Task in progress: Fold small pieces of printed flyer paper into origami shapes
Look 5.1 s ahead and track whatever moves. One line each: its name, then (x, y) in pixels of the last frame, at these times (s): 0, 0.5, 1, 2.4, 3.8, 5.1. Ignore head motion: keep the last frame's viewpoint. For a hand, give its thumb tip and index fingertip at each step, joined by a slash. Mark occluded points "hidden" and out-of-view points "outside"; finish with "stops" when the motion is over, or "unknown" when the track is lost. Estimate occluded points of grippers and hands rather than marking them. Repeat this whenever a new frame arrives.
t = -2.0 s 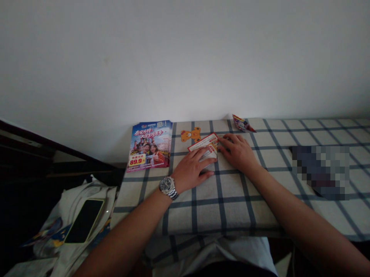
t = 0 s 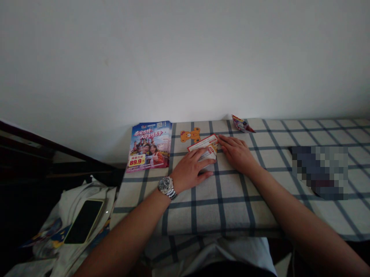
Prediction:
left hand: (212, 174)/(215, 162) (211, 174)/(215, 162) (210, 173)/(216, 166) (208, 166)/(209, 164) (207, 159)/(206, 154) (206, 166)/(210, 160)
right hand: (223, 148)/(217, 139) (222, 152)/(214, 143) (219, 159)/(212, 157) (217, 162)/(213, 160) (218, 172)/(209, 170) (218, 167)/(210, 162)

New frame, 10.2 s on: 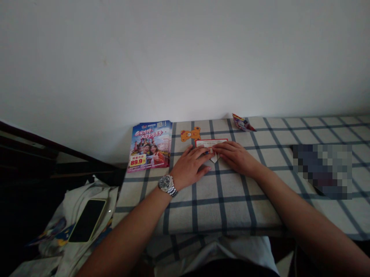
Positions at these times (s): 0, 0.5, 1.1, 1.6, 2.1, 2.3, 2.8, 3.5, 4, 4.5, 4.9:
left hand: (209, 168)/(215, 155) (209, 168)/(215, 156) (207, 170)/(214, 159) (207, 171)/(214, 163) stops

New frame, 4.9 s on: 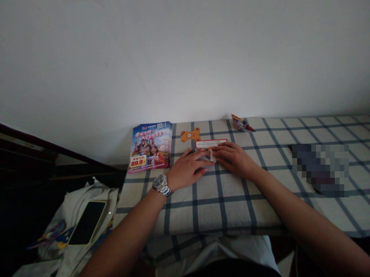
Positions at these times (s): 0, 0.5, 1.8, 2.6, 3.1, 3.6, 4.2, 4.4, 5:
left hand: (206, 170)/(215, 165) (206, 169)/(214, 163) (199, 165)/(211, 161) (196, 161)/(209, 159) (195, 159)/(206, 156) (191, 158)/(203, 152) (189, 156)/(201, 150) stops

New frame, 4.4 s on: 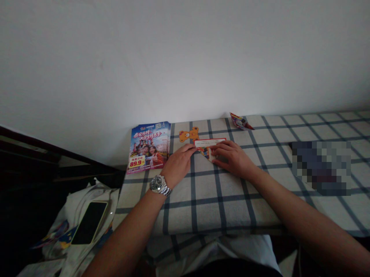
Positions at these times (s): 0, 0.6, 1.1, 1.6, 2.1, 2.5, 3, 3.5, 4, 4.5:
left hand: (189, 156)/(200, 150) (188, 155)/(198, 148) (191, 155)/(198, 149) (201, 161)/(208, 155) (201, 165)/(209, 158) (202, 167)/(210, 161) (200, 164)/(210, 160) (198, 161)/(207, 156) (193, 157)/(202, 152) (190, 155)/(199, 149)

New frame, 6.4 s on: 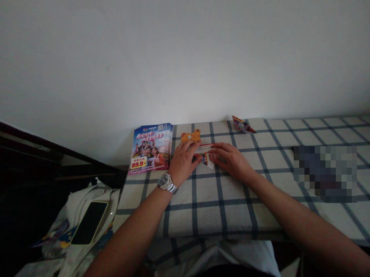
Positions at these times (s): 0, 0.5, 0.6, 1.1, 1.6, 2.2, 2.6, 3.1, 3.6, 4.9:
left hand: (201, 157)/(203, 143) (201, 157)/(203, 144) (201, 156)/(203, 145) (201, 157)/(204, 148) (202, 157)/(204, 153) (204, 160)/(208, 155) (204, 161)/(208, 155) (207, 166)/(212, 160) (206, 165)/(210, 158) (207, 165)/(210, 153)
right hand: (213, 159)/(209, 155) (214, 159)/(211, 143) (214, 159)/(211, 143) (214, 159)/(212, 142) (215, 159)/(211, 151) (214, 160)/(212, 156) (215, 161)/(212, 157) (216, 159)/(213, 153) (218, 157)/(212, 148) (215, 164)/(211, 156)

